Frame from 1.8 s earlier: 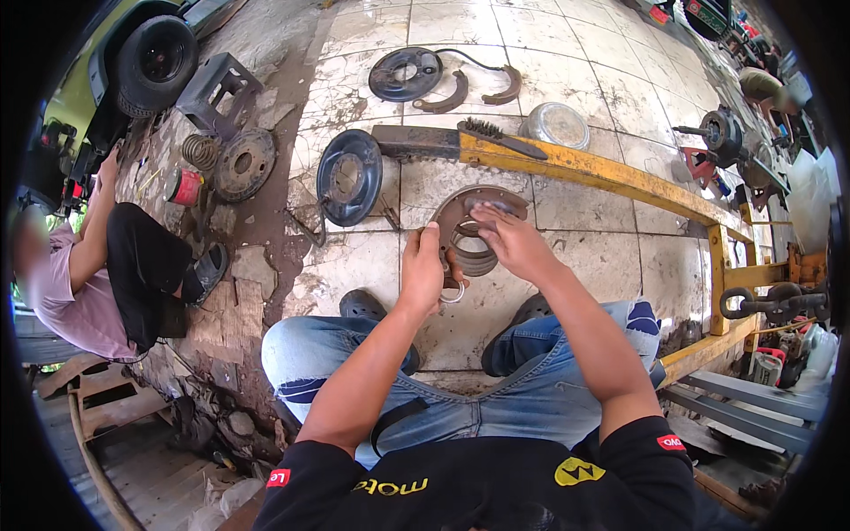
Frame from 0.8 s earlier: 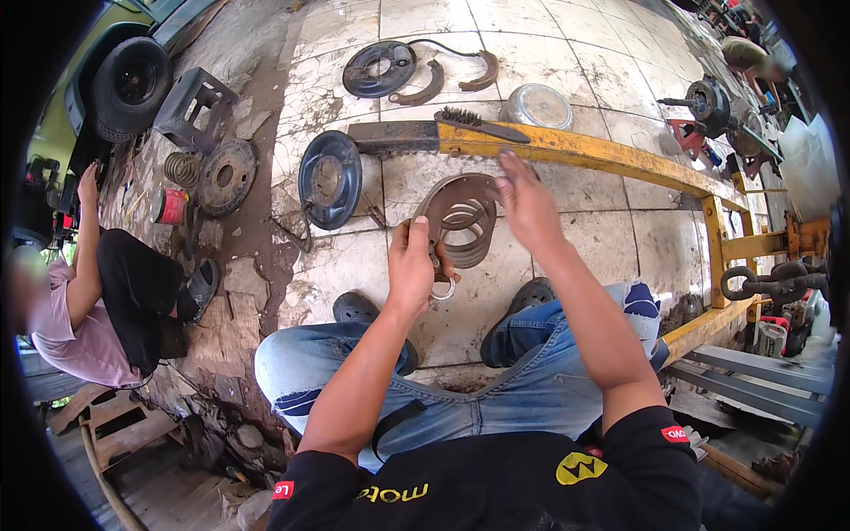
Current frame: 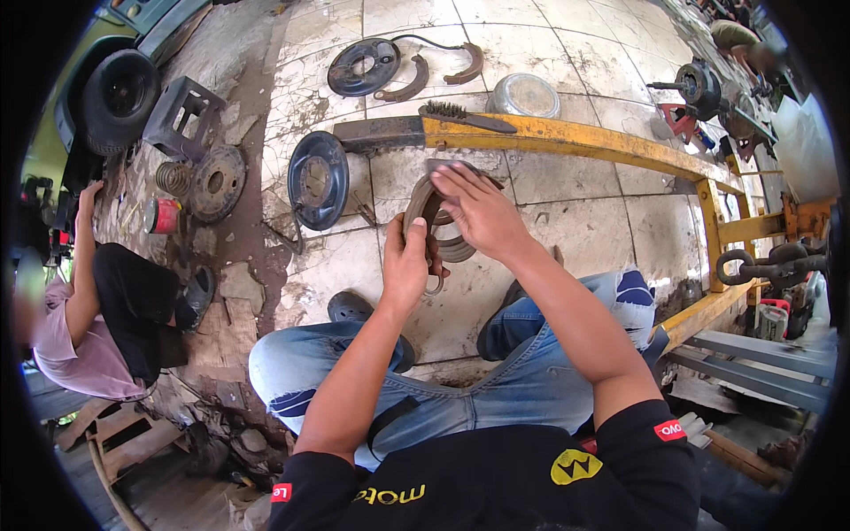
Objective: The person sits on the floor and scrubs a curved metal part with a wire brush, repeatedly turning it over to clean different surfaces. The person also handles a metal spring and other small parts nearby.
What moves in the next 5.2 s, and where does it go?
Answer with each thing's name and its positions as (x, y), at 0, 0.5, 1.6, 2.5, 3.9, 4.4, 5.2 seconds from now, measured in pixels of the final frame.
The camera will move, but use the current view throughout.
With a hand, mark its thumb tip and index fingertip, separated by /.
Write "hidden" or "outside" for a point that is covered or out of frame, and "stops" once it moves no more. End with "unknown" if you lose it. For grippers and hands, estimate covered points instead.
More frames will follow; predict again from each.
rusty curved brake shoe: (424, 202) (422, 194) (404, 184) (409, 195) (403, 186) (400, 178) (402, 197)
piece of sandpaper: (442, 169) (504, 164) (493, 131) (459, 154) (460, 150) (475, 137) (420, 167)
left hand: (419, 220)/(425, 222) (416, 218)/(417, 218) (390, 215)/(393, 204) (391, 221)/(399, 218) (386, 224)/(387, 213) (383, 219)/(383, 211) (395, 219)/(401, 212)
right hand: (464, 190)/(459, 173) (493, 176)/(496, 163) (480, 162)/(482, 128) (459, 183)/(456, 158) (457, 176)/(457, 151) (471, 172)/(472, 141) (439, 194)/(436, 159)

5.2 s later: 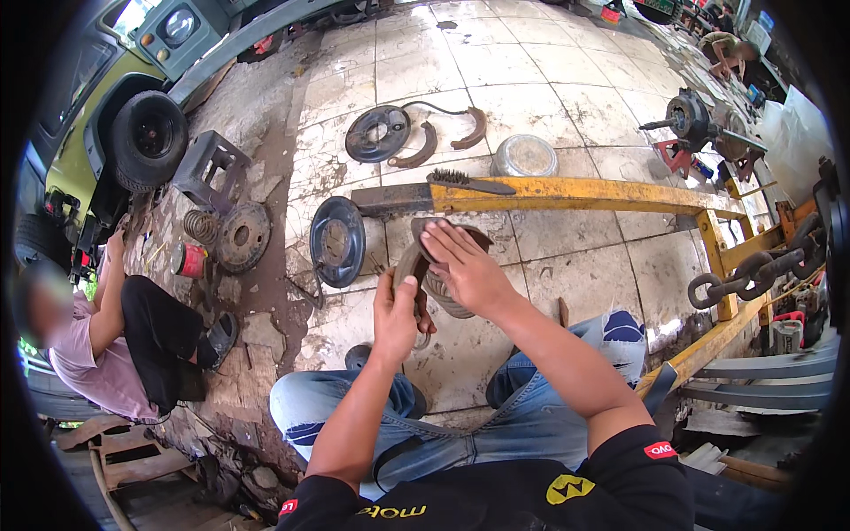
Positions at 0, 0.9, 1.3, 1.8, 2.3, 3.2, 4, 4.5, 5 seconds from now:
piece of sandpaper: (426, 231) (443, 227) (437, 229) (447, 224) (468, 223) (496, 217) (462, 211) (495, 213) (473, 205)
left hand: (405, 276)/(411, 271) (416, 279)/(418, 274) (420, 279)/(422, 275) (415, 278)/(421, 276) (413, 282)/(416, 278) (398, 277)/(407, 271) (395, 280)/(407, 277) stops
right hand: (444, 255)/(440, 223) (447, 266)/(439, 232) (444, 268)/(432, 234) (462, 262)/(437, 225) (476, 267)/(467, 219) (491, 253)/(490, 203) (473, 251)/(458, 206) (493, 250)/(486, 196) (476, 243)/(461, 201)

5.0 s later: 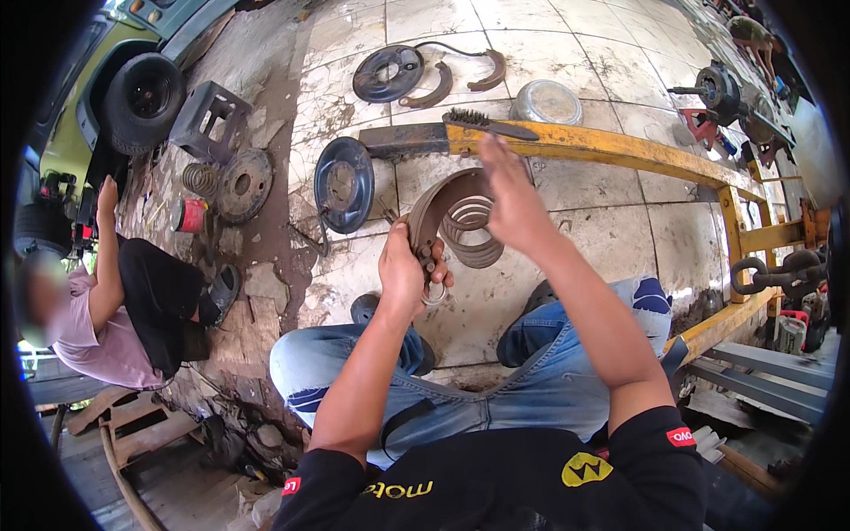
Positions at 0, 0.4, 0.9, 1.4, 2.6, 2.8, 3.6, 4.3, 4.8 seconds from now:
rusty curved brake shoe: (432, 204) (432, 215) (429, 198) (415, 176) (460, 201) (449, 206) (447, 225) (450, 227) (464, 232)
piece of sandpaper: (493, 147) (452, 161) (496, 136) (541, 149) (526, 161) (459, 191) (469, 159) (506, 163) (494, 138)
left hand: (399, 224)/(432, 222) (405, 227)/(435, 219) (400, 217)/(421, 205) (417, 229)/(383, 201) (423, 256)/(406, 237) (426, 250)/(408, 231) (416, 266)/(401, 245) (404, 280)/(397, 249) (411, 281)/(402, 260)
right hand: (495, 189)/(480, 142) (471, 211)/(436, 163) (502, 187)/(488, 131) (546, 169)/(536, 133) (533, 191)/(507, 150) (490, 221)/(443, 189) (496, 201)/(458, 162) (519, 189)/(484, 147) (515, 184)/(474, 140)

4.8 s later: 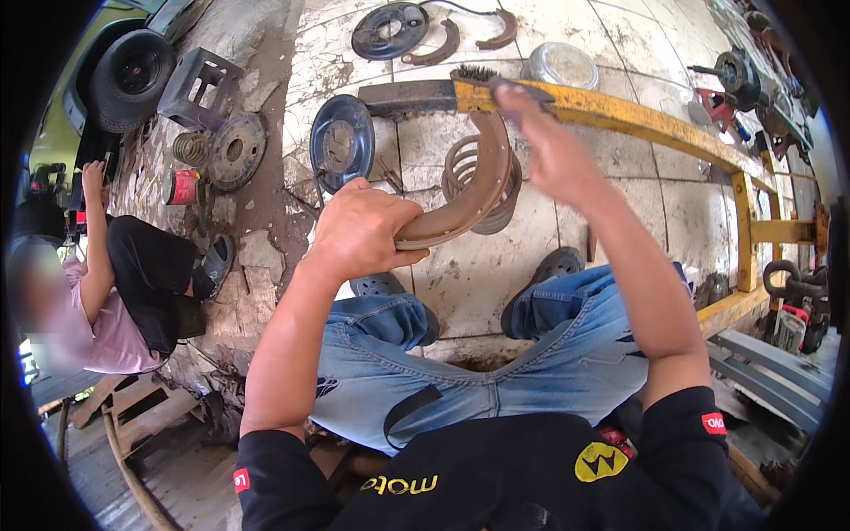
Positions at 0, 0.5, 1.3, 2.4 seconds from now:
rusty curved brake shoe: (478, 196) (472, 192) (466, 182) (449, 163)
piece of sandpaper: (513, 94) (501, 113) (512, 100) (515, 99)
left hand: (417, 251)/(407, 227) (414, 248)/(405, 221) (409, 241)/(394, 219) (412, 221)/(394, 200)
right hand: (534, 146)/(491, 96) (525, 154)/(484, 101) (532, 151)/(498, 93) (517, 138)/(488, 98)

